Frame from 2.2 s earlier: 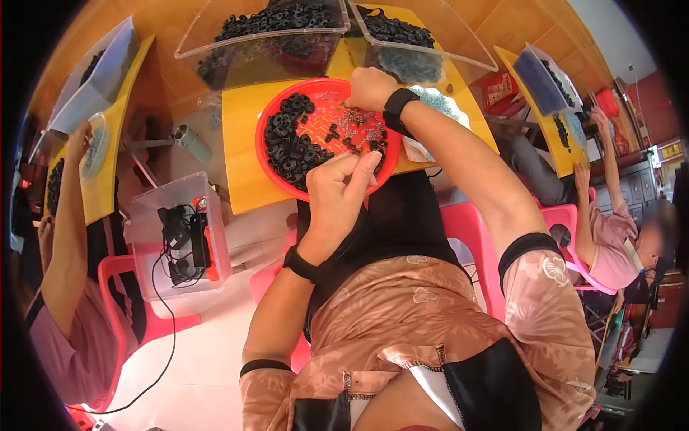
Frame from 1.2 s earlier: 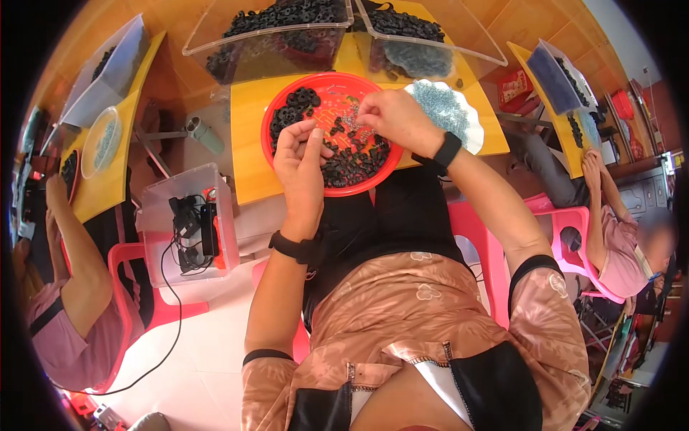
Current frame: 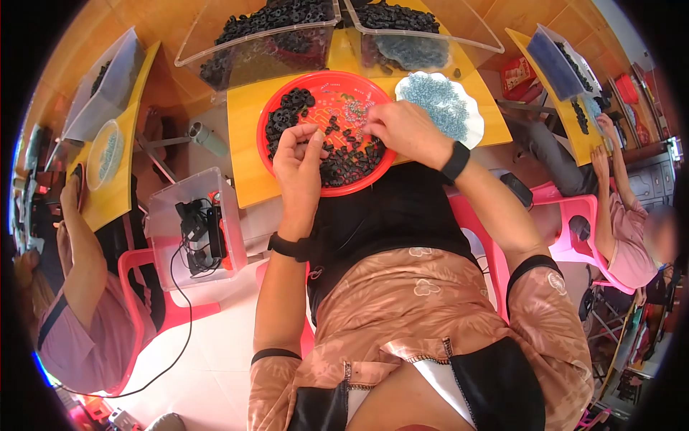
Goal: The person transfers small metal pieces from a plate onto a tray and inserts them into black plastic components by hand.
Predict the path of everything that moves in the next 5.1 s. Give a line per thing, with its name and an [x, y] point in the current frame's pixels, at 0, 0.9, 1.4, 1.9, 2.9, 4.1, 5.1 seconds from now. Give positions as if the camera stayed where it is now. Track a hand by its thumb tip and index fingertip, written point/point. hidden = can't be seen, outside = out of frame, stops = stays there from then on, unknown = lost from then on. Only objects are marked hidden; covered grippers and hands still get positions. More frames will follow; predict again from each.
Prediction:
left hand: [320, 134]/[317, 129] [395, 175]/[382, 141] [437, 236]/[447, 188] [430, 239]/[438, 213] [338, 154]/[308, 125] [297, 134]/[297, 122] [295, 133]/[296, 122]
right hand: [369, 129]/[379, 129] [390, 135]/[371, 141] [369, 179]/[366, 140] [377, 211]/[373, 175] [340, 101]/[349, 92] [349, 109]/[348, 107] [335, 105]/[343, 102]

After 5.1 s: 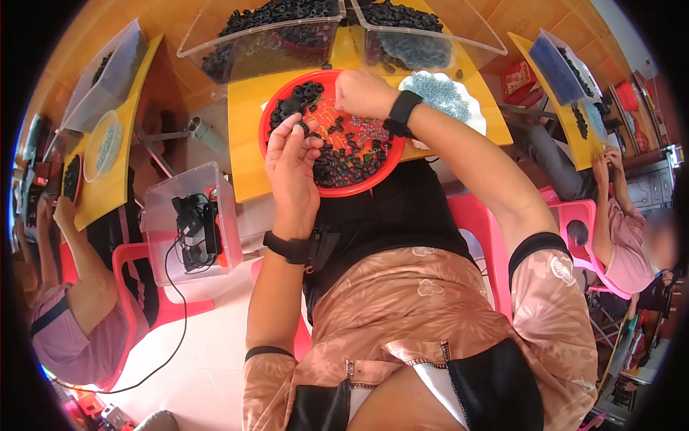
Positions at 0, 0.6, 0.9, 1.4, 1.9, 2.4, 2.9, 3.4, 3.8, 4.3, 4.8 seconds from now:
black plastic ring component: [303, 128] [341, 129] [340, 132] [358, 126] [349, 134] [348, 134] [355, 138] [346, 133] [295, 117] [311, 122] [339, 132]
small metal piece: hidden [341, 125] [351, 123] [367, 121] [359, 129] [358, 133] hidden hidden hidden hidden hidden
left hand: [297, 126]/[298, 116] [338, 132]/[342, 129] [345, 136]/[343, 133] [348, 131]/[352, 125] [335, 133]/[345, 127] [335, 134]/[345, 129] [351, 138]/[346, 119] [337, 133]/[334, 117] [285, 120]/[288, 109] [299, 123]/[302, 109] [326, 130]/[326, 120]
right hand: [338, 101]/[346, 98] [347, 118]/[342, 121] [354, 129]/[352, 132] [380, 121]/[376, 118] [373, 135]/[371, 127] [374, 139]/[371, 129] [378, 134]/[375, 124] [367, 140]/[360, 130] [356, 112]/[351, 108] [338, 108]/[339, 106] [362, 132]/[356, 126]

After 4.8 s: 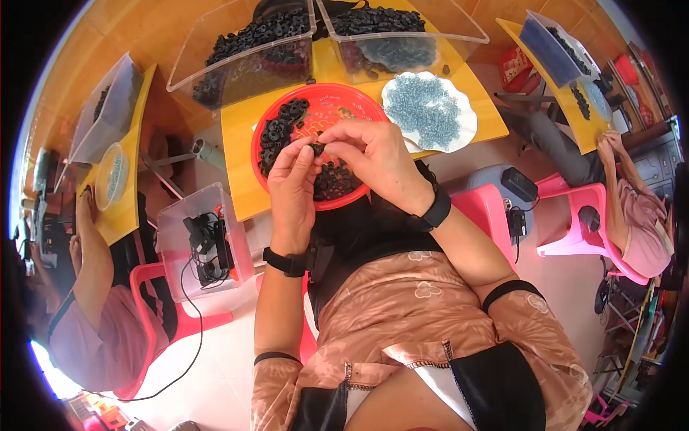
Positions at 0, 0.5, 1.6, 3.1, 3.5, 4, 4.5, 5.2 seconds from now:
black plastic ring component: [317, 149] [321, 151] [337, 160] [336, 162] [323, 156] hidden hidden hidden
left hand: [305, 148]/[306, 138] [310, 150]/[309, 141] [325, 155]/[327, 153] [326, 161]/[332, 160] [314, 153]/[320, 147] [338, 160]/[349, 161] [352, 170]/[360, 175] [365, 176]/[373, 181]
right hand: [336, 147]/[330, 142] [337, 151]/[332, 133] [351, 164]/[360, 148] [340, 167]/[342, 160] [332, 163]/[334, 161] [343, 28]/[344, 23] [303, 114]/[292, 111] [306, 128]/[304, 119]

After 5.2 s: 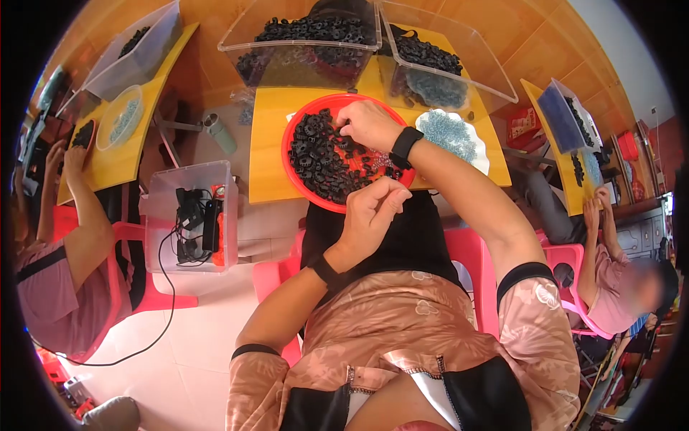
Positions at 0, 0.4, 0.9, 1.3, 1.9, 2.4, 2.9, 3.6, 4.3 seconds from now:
black plastic ring component: hidden [350, 124] [346, 147] [343, 146] [366, 154] [370, 161] [372, 164] [369, 157] [370, 155]
small metal piece: hidden hidden hidden hidden [374, 146] [374, 155] [379, 157] [372, 156] [374, 160]
left hand: [402, 191]/[405, 197] [351, 148]/[343, 134] [338, 146]/[340, 143] [333, 145]/[339, 140] [358, 154]/[363, 145] [368, 158]/[370, 156] [363, 155]/[368, 160] [367, 156]/[365, 151] [367, 159]/[370, 139]
right hand: [342, 132]/[342, 124] [358, 129]/[364, 127] [371, 136]/[371, 133] [372, 142]/[373, 138] [384, 145]/[374, 139] [379, 162]/[376, 148] [387, 162]/[387, 149] [383, 162]/[379, 160] [386, 163]/[379, 164]

